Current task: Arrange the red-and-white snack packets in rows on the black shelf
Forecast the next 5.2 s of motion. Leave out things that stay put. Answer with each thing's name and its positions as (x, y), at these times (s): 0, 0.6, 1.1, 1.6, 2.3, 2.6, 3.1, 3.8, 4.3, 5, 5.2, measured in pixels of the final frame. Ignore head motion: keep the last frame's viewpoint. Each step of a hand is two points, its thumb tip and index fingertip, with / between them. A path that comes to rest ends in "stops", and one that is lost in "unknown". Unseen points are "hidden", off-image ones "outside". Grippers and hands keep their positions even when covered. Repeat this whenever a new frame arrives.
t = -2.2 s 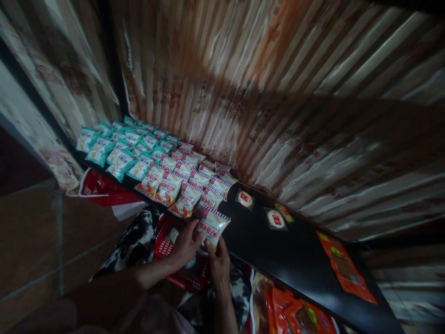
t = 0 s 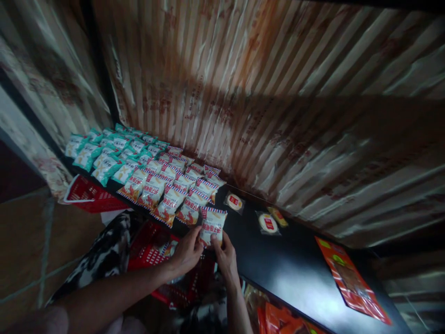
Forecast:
red-and-white snack packet: (212, 227) (223, 224) (227, 209) (226, 206) (235, 210) (232, 204) (236, 213) (229, 220) (225, 221) (214, 212) (214, 212)
left hand: (201, 242)/(204, 227) (211, 242)/(213, 226) (220, 223)/(220, 213) (221, 221)/(220, 210) (226, 224)/(226, 213) (225, 218)/(225, 207) (230, 227)/(231, 217) (216, 240)/(221, 224) (158, 198)/(166, 188) (156, 196)/(156, 184) (157, 197)/(156, 183)
right hand: (214, 235)/(214, 229) (224, 233)/(224, 228) (229, 216)/(229, 213) unknown

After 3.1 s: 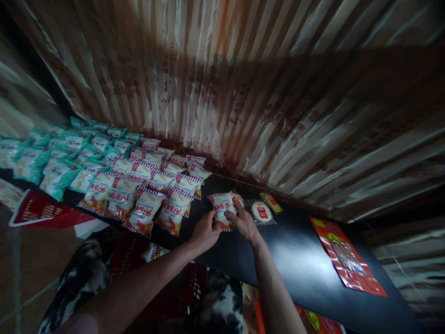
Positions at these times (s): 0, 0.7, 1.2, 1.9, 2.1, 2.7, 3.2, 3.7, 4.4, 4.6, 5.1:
red-and-white snack packet: (223, 210) (213, 222) (210, 222) (189, 220) stops
left hand: (218, 226)/(219, 213) (201, 246)/(206, 226) (123, 209)/(133, 194) (125, 205)/(123, 189) (127, 204)/(123, 189) (125, 203)/(123, 189) (127, 218)/(123, 199) (141, 230)/(140, 210) (137, 225)/(140, 209) (136, 224)/(139, 207) (141, 224)/(139, 206)
right hand: (227, 212)/(228, 203) (219, 224)/(225, 221) (214, 224)/(229, 221) (146, 179)/(151, 167) (141, 176)/(144, 163) (141, 176)/(142, 166) (150, 198)/(154, 184) (145, 211)/(147, 198) (159, 189)/(161, 176) (158, 189)/(159, 178) (171, 172)/(178, 165)

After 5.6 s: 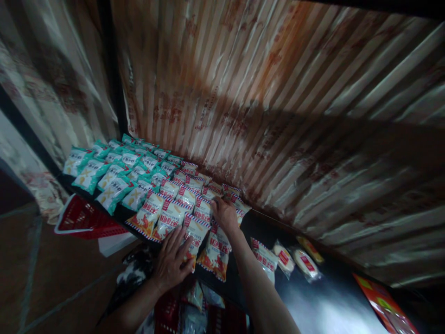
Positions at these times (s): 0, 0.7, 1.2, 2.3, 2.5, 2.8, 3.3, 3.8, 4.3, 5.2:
right hand: (213, 202)/(214, 200) (215, 188)/(214, 189) (215, 189)/(214, 189) (219, 246)/(228, 233) (221, 246)/(230, 233) (238, 230)/(246, 223) (237, 221)/(240, 214) (240, 209)/(237, 207) (240, 206)/(235, 205) (217, 268)/(225, 250)

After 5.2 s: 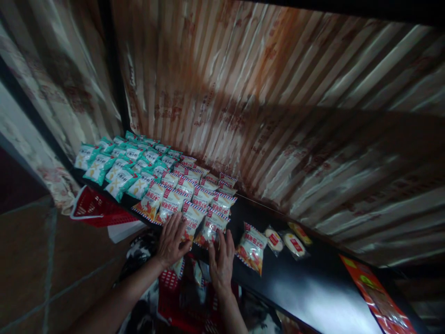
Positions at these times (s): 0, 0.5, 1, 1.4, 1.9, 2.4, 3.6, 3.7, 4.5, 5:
left hand: (189, 239)/(187, 220) (193, 238)/(190, 220) (193, 231)/(192, 215) (193, 232)/(195, 216) (194, 232)/(196, 217) (185, 230)/(184, 213) (154, 213)/(150, 199) (154, 213)/(150, 199) (128, 195)/(120, 183) (131, 193)/(122, 182)
right hand: (212, 245)/(219, 231) (207, 239)/(213, 226) (207, 240)/(213, 226) (206, 239)/(213, 225) (199, 237)/(202, 224) (197, 238)/(199, 223) (169, 215)/(169, 199) (161, 209)/(160, 193) (144, 182)/(145, 177) (146, 179)/(146, 173)

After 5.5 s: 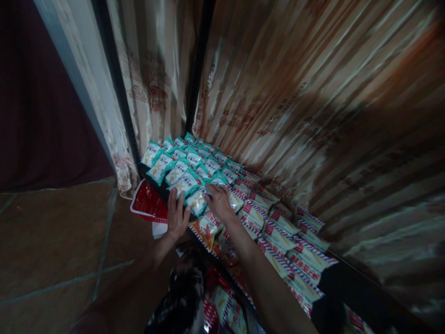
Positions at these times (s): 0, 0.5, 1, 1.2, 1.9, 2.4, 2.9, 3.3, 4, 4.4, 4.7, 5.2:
left hand: (188, 207)/(183, 192) (186, 204)/(185, 191) (188, 199)/(190, 187) (188, 198)/(190, 185) (191, 201)/(194, 187) (194, 200)/(197, 188) (193, 200)/(197, 188) (190, 202)/(192, 187) (198, 218)/(197, 203) (198, 225)/(197, 208) (211, 233)/(212, 216) (213, 232)/(213, 214)
right hand: (205, 195)/(204, 185) (207, 194)/(205, 183) (202, 192)/(202, 182) (200, 193)/(199, 181) (211, 197)/(205, 192) (207, 198)/(201, 196) (205, 198)/(201, 198) (203, 201)/(202, 197) (204, 202)/(202, 197) (225, 220)/(220, 209) (263, 276)/(255, 258) outside

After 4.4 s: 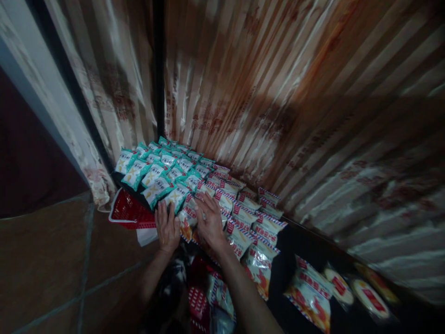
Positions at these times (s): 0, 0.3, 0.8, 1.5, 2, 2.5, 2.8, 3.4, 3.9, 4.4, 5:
left hand: (176, 219)/(173, 204) (188, 224)/(187, 208) (190, 223)/(188, 206) (214, 245)/(214, 226) (228, 260)/(232, 242) (234, 265)/(240, 248) (233, 264)/(239, 247) (238, 267)/(242, 248) (201, 244)/(197, 227) (195, 232)/(189, 216) (201, 235)/(197, 218)
right hand: (197, 208)/(192, 201) (228, 246)/(222, 234) (271, 332)/(264, 310) (266, 308)/(269, 286) (251, 280)/(255, 263) (258, 278)/(273, 263) (258, 277)/(267, 258) (256, 273)/(274, 258) (252, 276)/(264, 257) (251, 276)/(258, 256) (251, 274)/(258, 256)

